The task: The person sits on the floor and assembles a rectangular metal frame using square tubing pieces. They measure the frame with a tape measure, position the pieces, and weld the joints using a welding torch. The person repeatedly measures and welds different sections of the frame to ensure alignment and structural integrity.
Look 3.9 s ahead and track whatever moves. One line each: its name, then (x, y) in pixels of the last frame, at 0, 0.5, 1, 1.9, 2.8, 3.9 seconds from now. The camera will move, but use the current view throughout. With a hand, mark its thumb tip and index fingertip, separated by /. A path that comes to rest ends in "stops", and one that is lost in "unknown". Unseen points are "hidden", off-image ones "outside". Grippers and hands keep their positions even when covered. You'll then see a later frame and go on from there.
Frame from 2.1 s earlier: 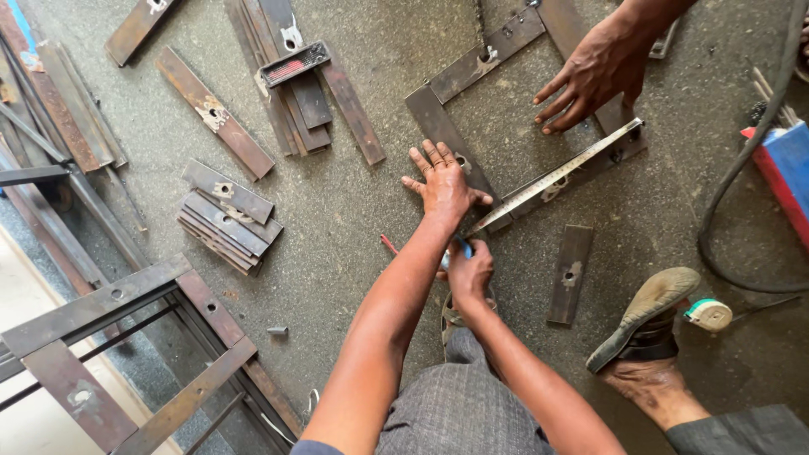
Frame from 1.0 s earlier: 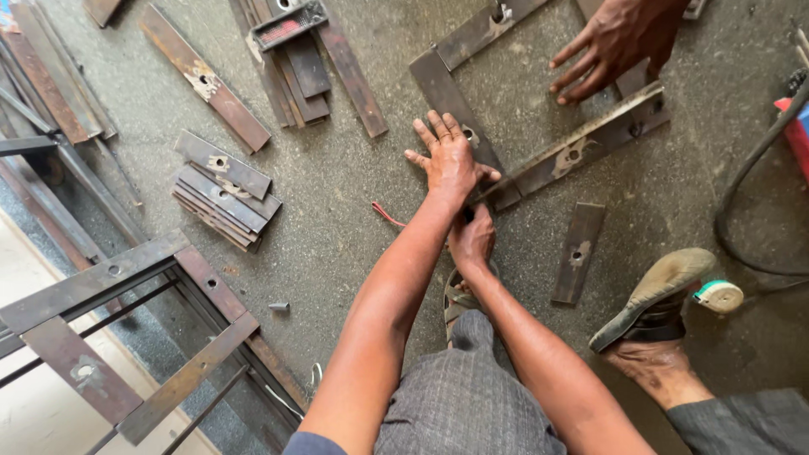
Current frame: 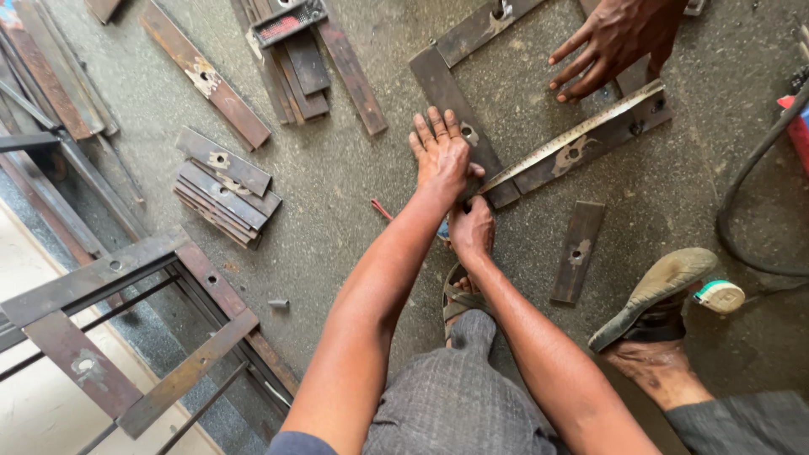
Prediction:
blue tape measure: (450, 229) (447, 227) (447, 227) (460, 226) (558, 230) (584, 212)
right hand: (454, 199)/(462, 207) (452, 201)/(462, 211) (453, 199)/(460, 208) (475, 208)/(484, 212) (547, 219)/(559, 214) (578, 216)/(600, 183)

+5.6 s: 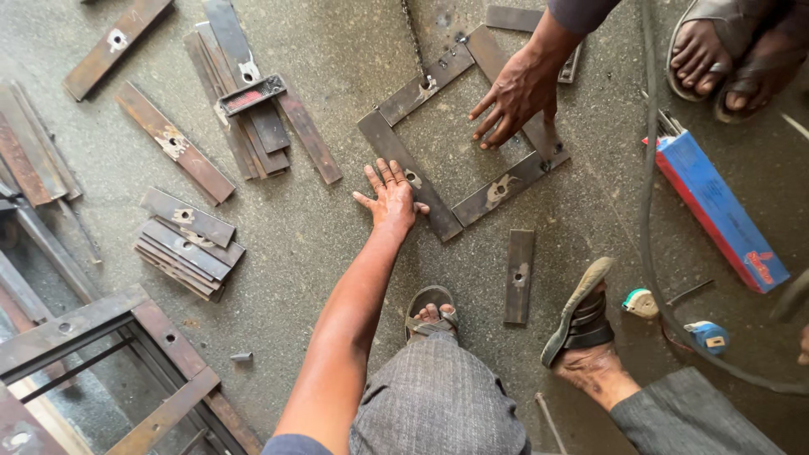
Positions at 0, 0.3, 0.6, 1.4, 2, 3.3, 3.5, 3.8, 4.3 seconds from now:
welding electrode holder with rod: hidden (652, 336) (619, 327) (586, 321) stops

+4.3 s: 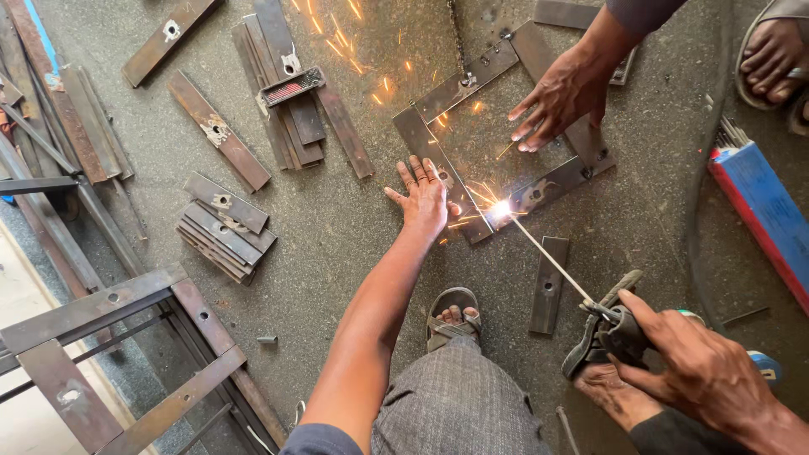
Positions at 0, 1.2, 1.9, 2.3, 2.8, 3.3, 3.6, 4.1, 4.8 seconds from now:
welding electrode holder with rod: (624, 331) (613, 342) stops
right hand: (625, 376)/(627, 291) (621, 387)/(612, 305) (621, 389)/(615, 309) (626, 391)/(616, 309) (623, 391)/(614, 308) (617, 386)/(612, 311) (623, 385)/(615, 311) (620, 391)/(614, 309) (613, 387)/(610, 310)

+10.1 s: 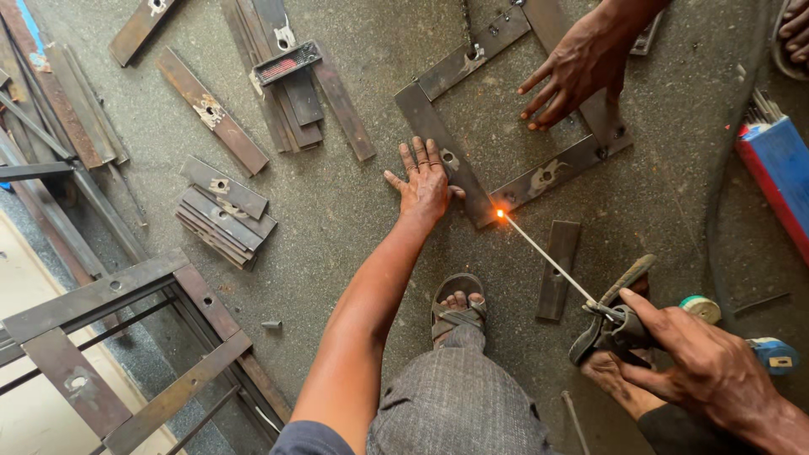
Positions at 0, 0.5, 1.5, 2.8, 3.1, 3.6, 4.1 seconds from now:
welding electrode holder with rod: (627, 327) (625, 325) (632, 324) (622, 326) (620, 325) (622, 323) (649, 316)
left hand: (465, 193)/(427, 141) (455, 183)/(430, 139) (466, 194)/(427, 141) (464, 193)/(427, 141) (465, 193)/(427, 141) (449, 183)/(430, 140) (465, 189)/(428, 136)
right hand: (630, 373)/(627, 290) (616, 369)/(624, 289) (631, 370)/(627, 285) (621, 371)/(615, 288) (619, 371)/(613, 288) (609, 371)/(615, 286) (641, 363)/(649, 287)

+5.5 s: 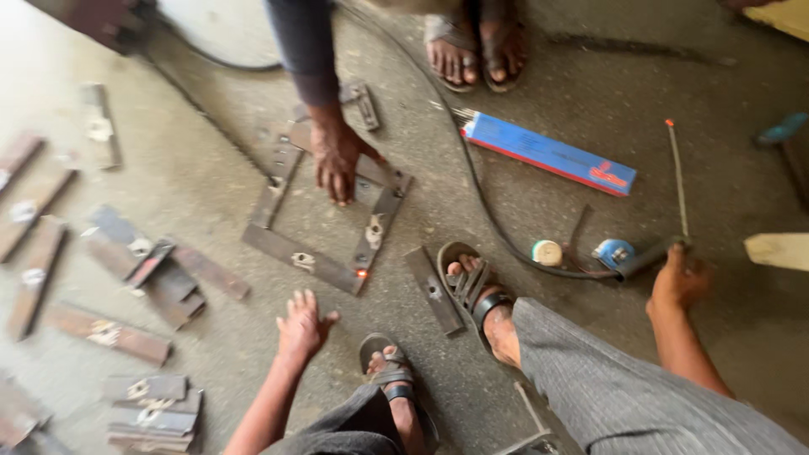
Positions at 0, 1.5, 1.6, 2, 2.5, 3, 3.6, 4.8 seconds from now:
blue tape measure: (614, 254) (614, 254) (614, 254) (614, 254) (614, 254) (614, 254) (614, 230) (396, 347)
welding electrode holder with rod: (651, 257) (731, 380) (731, 380) (731, 380) (731, 380) (731, 380) (731, 380) hidden
green and cream tape measure: (547, 253) hidden hidden hidden (649, 309) (523, 234) (590, 184) (590, 184)
left hand: (335, 318)/(308, 293) (345, 232)/(333, 239) (341, 232)/(330, 242) (322, 282)/(311, 283) (452, 330)/(439, 325) (439, 306)/(436, 297) (408, 303)/(405, 296) (406, 330)/(401, 327)
right hand: (675, 247)/(694, 251) (615, 324)/(645, 309) (616, 323)/(647, 309) (627, 325)/(661, 310) (637, 315)/(667, 308) (524, 236)/(535, 223) (589, 229)/(617, 218) (537, 133)/(534, 132)

